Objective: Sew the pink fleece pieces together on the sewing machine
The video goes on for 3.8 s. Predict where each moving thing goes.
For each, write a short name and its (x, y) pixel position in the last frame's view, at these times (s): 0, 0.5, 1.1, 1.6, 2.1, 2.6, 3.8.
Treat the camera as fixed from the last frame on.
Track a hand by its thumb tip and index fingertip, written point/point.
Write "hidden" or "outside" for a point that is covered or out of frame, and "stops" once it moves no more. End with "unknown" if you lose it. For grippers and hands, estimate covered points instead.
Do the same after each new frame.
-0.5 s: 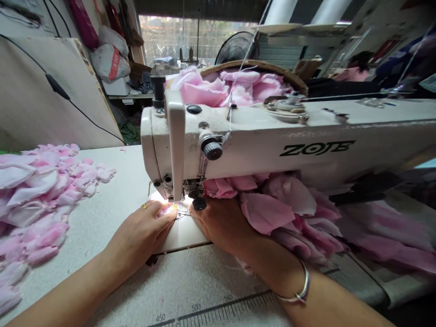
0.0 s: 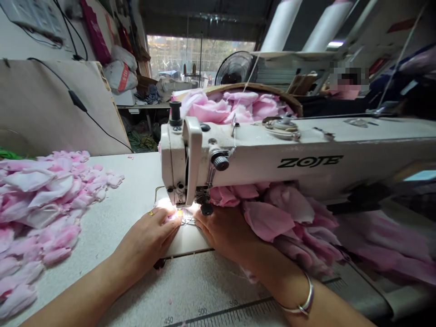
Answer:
pink fleece piece with black label: (174, 216) (162, 220) (146, 253) (161, 238) (163, 241) (157, 256) (139, 277)
metal thread snips: hidden hidden hidden hidden hidden (195, 240) (187, 293)
left hand: (175, 228)/(185, 221) (158, 220)/(162, 220) (157, 234)/(168, 225) (164, 252)/(157, 239) (158, 238)/(168, 226) (157, 244)/(163, 229) (144, 244)/(150, 239)
right hand: (199, 220)/(201, 223) (195, 227)/(193, 227) (165, 248)/(161, 233) (174, 237)/(174, 241) (169, 250)/(173, 254) (174, 249)/(170, 234) (156, 306)/(151, 276)

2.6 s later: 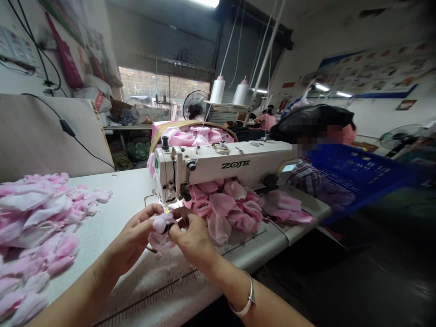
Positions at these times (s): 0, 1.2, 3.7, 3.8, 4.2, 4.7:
pink fleece piece with black label: (162, 231) (154, 240) (157, 228) (156, 234) (154, 244) (146, 230)
metal thread snips: (185, 218) (185, 239) hidden hidden hidden hidden
left hand: (164, 218)/(164, 213) (154, 222)/(156, 220) unknown
right hand: (172, 226)/(168, 219) (169, 248)/(162, 238) (160, 237)/(163, 221) (162, 236)/(164, 226) (166, 237)/(166, 234) (166, 237)/(165, 231)

